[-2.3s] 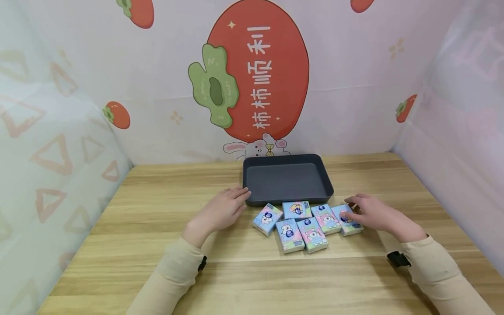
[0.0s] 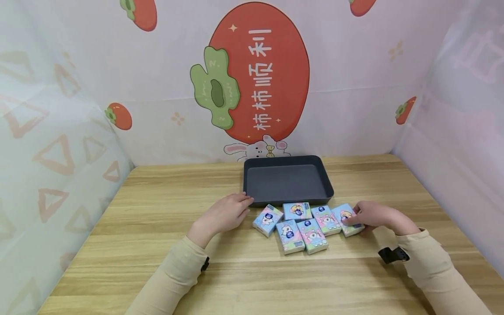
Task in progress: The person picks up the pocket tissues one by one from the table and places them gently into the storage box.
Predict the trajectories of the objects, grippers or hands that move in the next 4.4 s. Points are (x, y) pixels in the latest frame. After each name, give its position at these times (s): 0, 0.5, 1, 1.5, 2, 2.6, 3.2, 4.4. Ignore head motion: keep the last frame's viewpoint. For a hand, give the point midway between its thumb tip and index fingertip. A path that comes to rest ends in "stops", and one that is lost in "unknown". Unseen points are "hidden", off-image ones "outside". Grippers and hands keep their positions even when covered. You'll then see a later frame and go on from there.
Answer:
blue tissue pack with yellow cartoon: (348, 220) (355, 209) (345, 194) (327, 183) (313, 178) (296, 174) (280, 168) (262, 170)
right hand: (348, 223) (356, 211) (348, 193) (329, 182) (314, 177) (297, 171) (282, 166) (266, 157)

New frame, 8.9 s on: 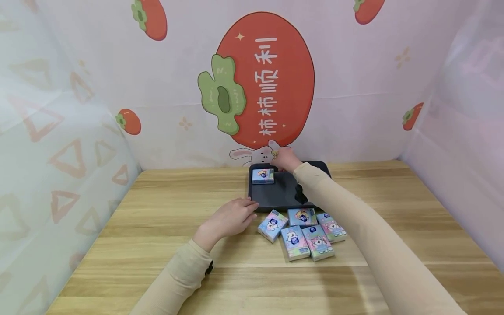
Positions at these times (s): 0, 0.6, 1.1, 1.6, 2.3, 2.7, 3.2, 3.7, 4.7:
right hand: (269, 161) (277, 162) (290, 166) (299, 173) (311, 189) (320, 199) (327, 209) (329, 219) (331, 230)

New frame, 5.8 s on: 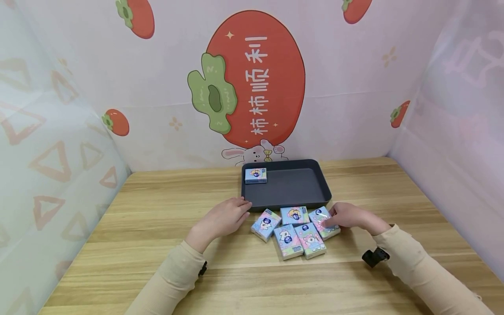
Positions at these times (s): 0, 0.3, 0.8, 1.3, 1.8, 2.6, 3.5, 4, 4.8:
blue tissue pack with pink cartoon: (324, 223) (326, 222) (329, 219) (334, 215) (332, 206) (321, 194) (310, 187) (303, 184) (291, 179)
right hand: (324, 228) (325, 224) (330, 219) (333, 212) (332, 203) (322, 191) (309, 183) (303, 180) (290, 176)

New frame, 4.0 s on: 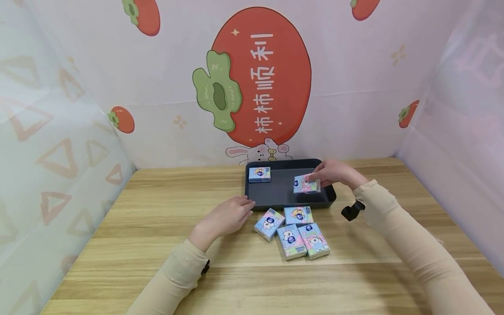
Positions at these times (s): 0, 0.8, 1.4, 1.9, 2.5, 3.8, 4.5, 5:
blue tissue pack with pink cartoon: (307, 184) (295, 179) (290, 177) (286, 174) (283, 171) stops
right hand: (307, 179) (294, 175) (290, 173) (285, 169) stops

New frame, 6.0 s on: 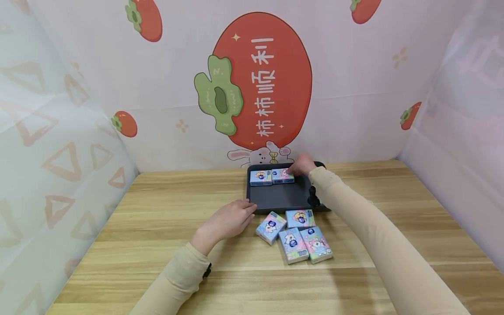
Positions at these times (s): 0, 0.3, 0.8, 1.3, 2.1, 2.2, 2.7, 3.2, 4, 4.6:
right hand: (286, 171) (286, 171) (286, 172) (288, 169) (290, 174) (291, 175) (299, 184) (308, 196) (316, 222) (318, 242)

